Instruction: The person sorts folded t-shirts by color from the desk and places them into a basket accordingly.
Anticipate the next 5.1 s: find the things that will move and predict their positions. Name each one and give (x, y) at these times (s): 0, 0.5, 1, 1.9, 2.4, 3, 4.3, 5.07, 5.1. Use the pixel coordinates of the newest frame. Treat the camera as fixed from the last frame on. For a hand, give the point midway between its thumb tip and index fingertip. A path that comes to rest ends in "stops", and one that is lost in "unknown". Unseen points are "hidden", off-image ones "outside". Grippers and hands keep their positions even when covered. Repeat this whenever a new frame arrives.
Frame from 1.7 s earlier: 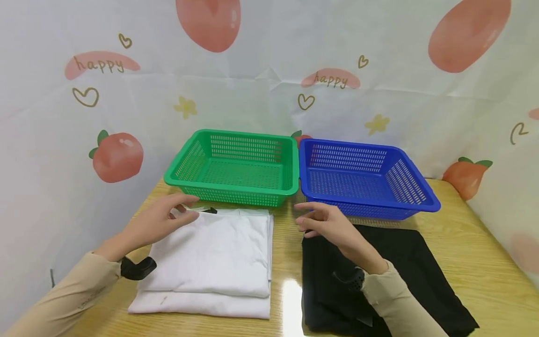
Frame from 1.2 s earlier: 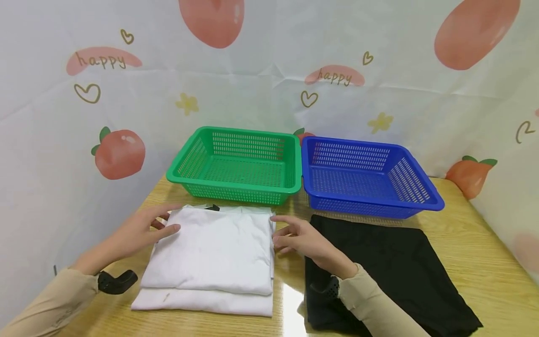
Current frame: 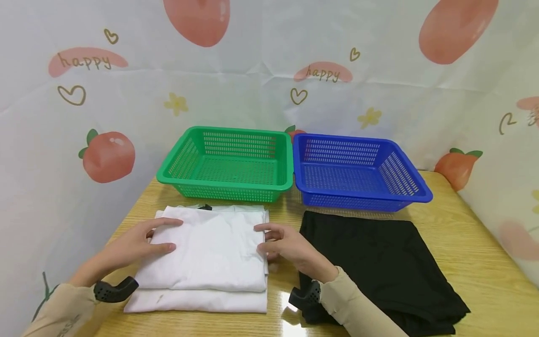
folded white t-shirt: (208, 249) (209, 248) (209, 247) (209, 246) (208, 247) (206, 244) (209, 223) (224, 188) (224, 185)
left hand: (176, 236) (174, 228) (172, 225) (174, 223) (171, 231) (169, 231) (163, 212) (176, 177) (177, 175)
right hand: (252, 241) (254, 233) (254, 233) (245, 240) (244, 244) (246, 241) (256, 217) (266, 181) (266, 178)

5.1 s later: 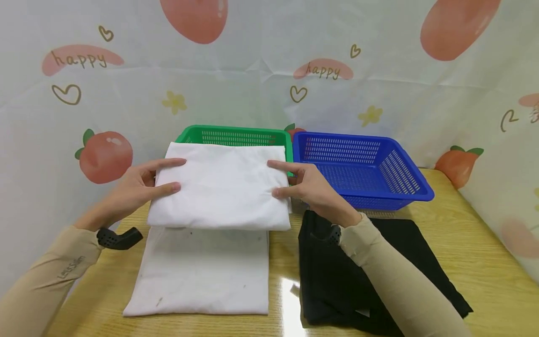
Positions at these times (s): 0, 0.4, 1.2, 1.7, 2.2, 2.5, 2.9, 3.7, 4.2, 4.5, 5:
folded white t-shirt: (224, 185) (229, 161) (227, 155) (229, 160) (230, 164) stops
left hand: (176, 176) (185, 151) (190, 145) (192, 152) (193, 157) (196, 159) (199, 157) (193, 175) (172, 218) (155, 225) (151, 231)
right hand: (267, 179) (270, 153) (262, 147) (261, 153) (262, 160) (262, 159) (259, 156) (269, 158) (271, 215) (269, 225) (263, 230)

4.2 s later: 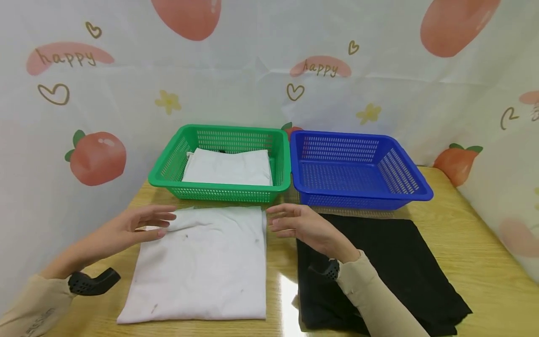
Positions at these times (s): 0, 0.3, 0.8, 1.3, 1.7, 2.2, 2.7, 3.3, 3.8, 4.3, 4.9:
folded white t-shirt with stains: (201, 262) (201, 262) (201, 262) (201, 262) (201, 262) (200, 262) (200, 262) (201, 262) (206, 258) (207, 237) (224, 166)
left hand: (166, 222) (148, 230) (144, 235) (160, 230) (168, 234) (167, 232) (167, 236) (167, 236) (164, 233) (150, 207) (173, 142)
right hand: (268, 218) (265, 227) (259, 233) (252, 237) (250, 240) (249, 244) (249, 243) (248, 242) (253, 232) (263, 202) (274, 142)

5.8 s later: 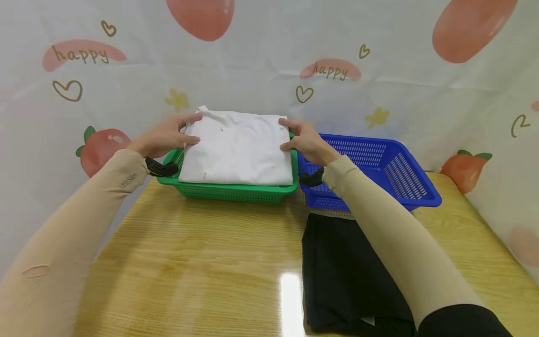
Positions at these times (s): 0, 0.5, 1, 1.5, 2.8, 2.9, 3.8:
folded white t-shirt with stains: (237, 149) (236, 156) (238, 163) stops
folded black t-shirt: (359, 268) (359, 268) (359, 268) (359, 268) (359, 268) (359, 268) (393, 276)
left hand: (197, 125) (198, 136) (206, 139) (235, 166) (326, 251) (328, 252) (337, 256)
right hand: (277, 132) (271, 144) (267, 149) (300, 154) (418, 238) (421, 242) (426, 250)

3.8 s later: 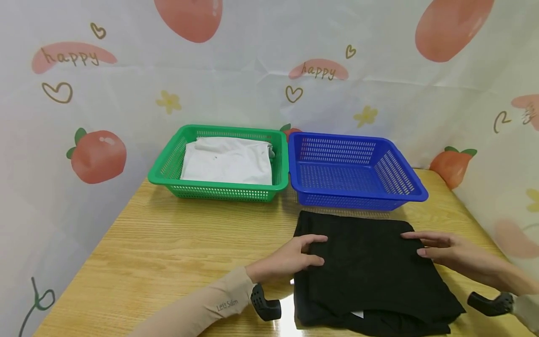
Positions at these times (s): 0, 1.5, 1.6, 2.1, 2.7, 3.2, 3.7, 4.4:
folded black t-shirt: (367, 263) (371, 266) (371, 265) (372, 264) (374, 255) (376, 217) (368, 175) (356, 161)
left hand: (326, 251) (324, 251) (324, 251) (324, 247) (317, 237) (314, 200) (312, 159) (312, 149)
right hand: (413, 244) (405, 253) (405, 253) (407, 248) (409, 237) (418, 201) (405, 162) (385, 150)

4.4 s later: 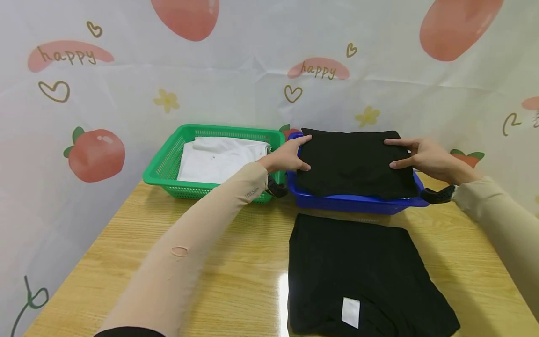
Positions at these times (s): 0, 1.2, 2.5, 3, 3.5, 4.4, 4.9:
folded black t-shirt: (354, 164) (343, 178) stops
left hand: (310, 150) (313, 154) (294, 236) (300, 244) (310, 255) stops
right hand: (386, 152) (385, 161) (414, 234) (420, 245) (415, 252) (404, 257) (408, 253)

